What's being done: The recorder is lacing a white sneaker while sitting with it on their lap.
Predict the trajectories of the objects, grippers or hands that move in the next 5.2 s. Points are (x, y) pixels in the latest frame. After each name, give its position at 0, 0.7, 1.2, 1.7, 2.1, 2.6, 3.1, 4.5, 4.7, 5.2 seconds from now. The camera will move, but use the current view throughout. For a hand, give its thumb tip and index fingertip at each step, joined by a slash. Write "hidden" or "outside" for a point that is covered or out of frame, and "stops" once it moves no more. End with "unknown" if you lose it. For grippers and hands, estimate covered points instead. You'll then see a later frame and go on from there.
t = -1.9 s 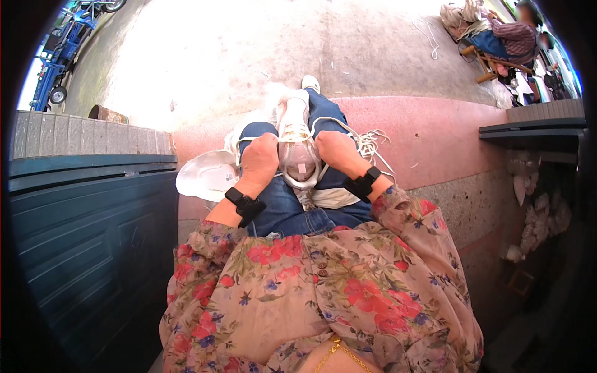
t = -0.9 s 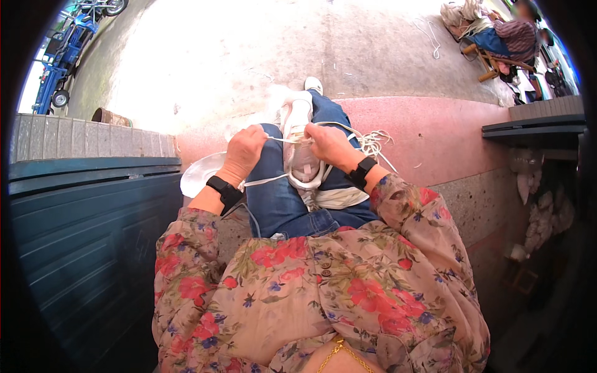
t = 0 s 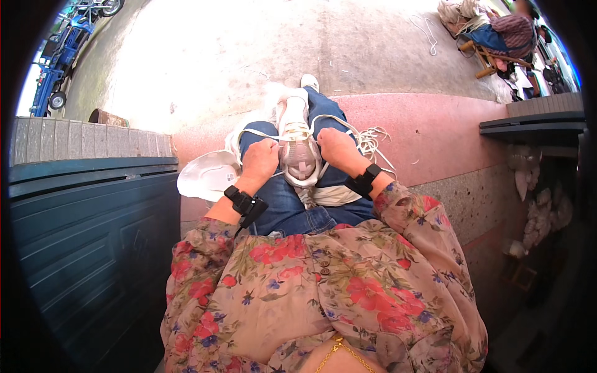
white shoelace: (297, 135) (296, 134) (300, 134) (313, 126) (305, 121) (332, 131) (302, 138) (309, 136) (310, 135) (303, 134)
left hand: (276, 145)/(274, 146) (286, 144)/(283, 146) (287, 148)/(284, 146) (317, 115)/(314, 123) (314, 109)/(310, 106) (300, 120)/(301, 118) (275, 141)/(282, 130) (283, 140)/(281, 138) (285, 142)/(284, 137) (223, 101)/(231, 107)
right hand: (322, 141)/(324, 143) (315, 148)/(317, 147) (322, 145)/(325, 144) (316, 151)/(314, 146) (312, 150)/(311, 145) (465, 58)/(469, 59) (302, 160)/(300, 168) (423, 95)/(417, 114) (427, 92)/(416, 115) (422, 72)/(412, 69)

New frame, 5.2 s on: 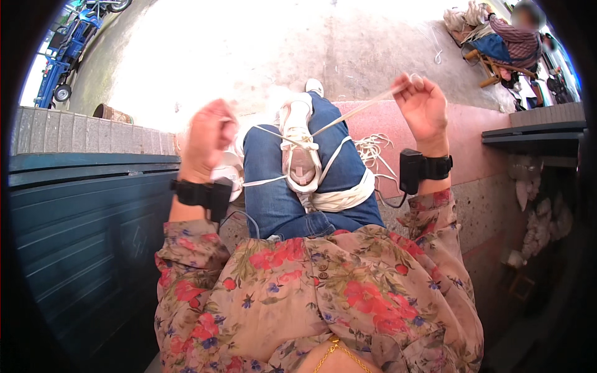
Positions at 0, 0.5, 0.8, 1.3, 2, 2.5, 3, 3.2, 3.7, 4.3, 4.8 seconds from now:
left hand: (227, 104)/(234, 111) (276, 162)/(278, 158) (276, 166)/(277, 163) (276, 157)/(275, 158) (287, 156)/(282, 157) (292, 165)/(292, 159) (299, 162)/(300, 157) (315, 159)/(316, 155) (307, 150)/(301, 150) (305, 157)/(301, 155) (302, 130)/(297, 129)
right hand: (423, 80)/(414, 76) (317, 144)/(314, 132) (358, 113)/(353, 113) (382, 121)/(373, 112) (325, 156)/(326, 158) (317, 160)/(317, 157) (323, 155)/(322, 153) (324, 154)/(326, 151) (323, 159)/(323, 152) (335, 176)/(329, 173) (340, 179)/(338, 180)

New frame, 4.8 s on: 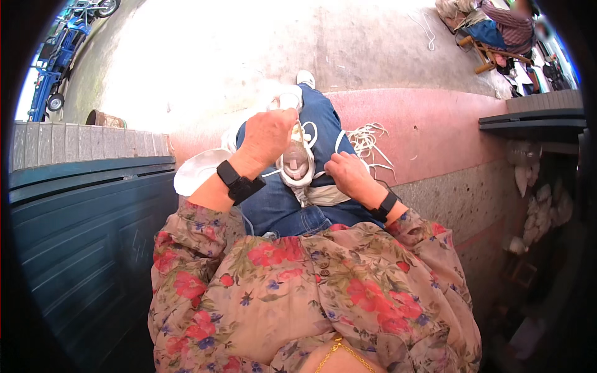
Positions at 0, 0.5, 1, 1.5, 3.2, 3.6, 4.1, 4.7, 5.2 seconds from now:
white and pink sneaker upper: (201, 172) (201, 172) (201, 172) (217, 175) (217, 149) (229, 151) (286, 130) (288, 127) (288, 134)
white shoelace: (306, 136) (293, 137) (293, 137) (293, 137) (293, 137) (293, 137) hidden hidden hidden
left hand: (293, 124)/(288, 124) (373, 352)/(390, 342) (204, 192)/(196, 179) (186, 183)/(183, 181) (203, 170)/(200, 159) (223, 171)/(224, 164) (248, 160)/(242, 140) (263, 163)/(249, 144) (273, 181)/(273, 168)
right hand: (335, 173)/(333, 173) (332, 168)/(334, 162) (358, 158)/(359, 156) (464, 95)/(465, 80) (231, 191)/(234, 182) (241, 180)/(249, 179) (302, 103)/(296, 110) (303, 102)/(295, 110) (441, 112)/(433, 110)

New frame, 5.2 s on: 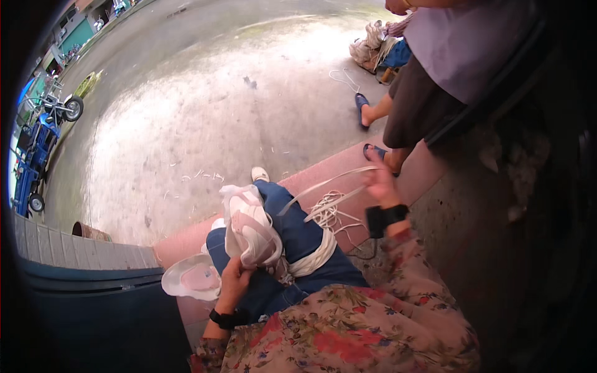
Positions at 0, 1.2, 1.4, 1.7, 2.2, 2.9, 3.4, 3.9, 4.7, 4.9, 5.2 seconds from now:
white and pink sneaker upper: (251, 228) (252, 220) (251, 222) (249, 215) (246, 219) (248, 223) (248, 219) stops
white shoelace: (345, 173) (309, 223) (310, 226) (310, 218) (290, 216) (293, 215) (294, 215) (283, 229) (286, 239) (295, 230) (298, 220)
left hand: (251, 269)/(248, 259) (258, 264)/(265, 247) (258, 264)/(266, 249) (261, 256)/(267, 240) (267, 259)/(269, 247) (248, 237)/(243, 239) (250, 238)/(244, 241) (271, 255)/(271, 257) (289, 258)/(289, 258) (288, 254)/(289, 255) (266, 232)/(265, 231)
right hand: (369, 158)/(361, 160) (280, 224)/(275, 230) (280, 230)/(274, 236) (282, 228)/(284, 230) (271, 229)/(277, 224) (275, 231)/(280, 231) (277, 229)/(282, 228) (282, 236)/(277, 238) (278, 216)/(275, 222) (292, 187)/(287, 188) (325, 137)/(319, 130)

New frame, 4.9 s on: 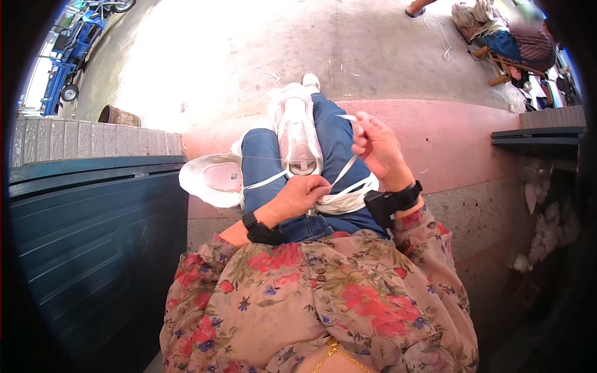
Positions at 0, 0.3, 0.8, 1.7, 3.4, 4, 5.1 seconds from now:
white shoelace: (347, 168) (355, 160) (317, 127) (301, 125) (298, 115) (307, 121) (312, 111)
left hand: (328, 190)/(327, 190) (313, 156)/(312, 154) (299, 128)/(287, 125) (298, 124)/(291, 125) (81, 179)/(80, 186) (295, 133)/(293, 133) (301, 131)/(300, 133)
right hand: (364, 120)/(357, 118) (426, 85)/(421, 73) (318, 125)/(317, 127) (307, 121)/(309, 122) (523, 125)/(522, 120) (327, 141)/(327, 144) (308, 131)/(312, 129)

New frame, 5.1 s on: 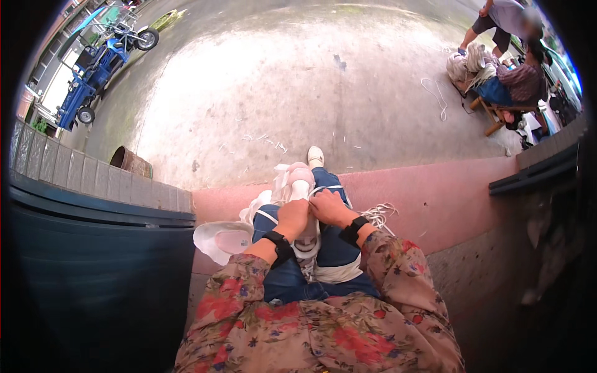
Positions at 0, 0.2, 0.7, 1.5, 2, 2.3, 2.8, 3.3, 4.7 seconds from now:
white shoelace: (315, 190) (320, 190) (312, 194) (295, 195) (308, 189) (313, 189) (314, 194) (314, 188) (300, 204)
left hand: (305, 208)/(304, 210) (309, 209)/(309, 209) (279, 212)/(283, 206) (290, 201)/(287, 204) (297, 204)/(298, 205) (299, 211)/(295, 210) (291, 217)/(294, 214) (290, 213)/(293, 209) (297, 217)/(296, 221)
right hand: (311, 208)/(315, 206) (317, 211)/(317, 208) (305, 248)/(304, 245) (300, 195)/(303, 193) (312, 189)/(311, 204) (309, 204)/(306, 210) (297, 217)/(299, 217) (298, 212)/(300, 212) (301, 211)/(297, 215)

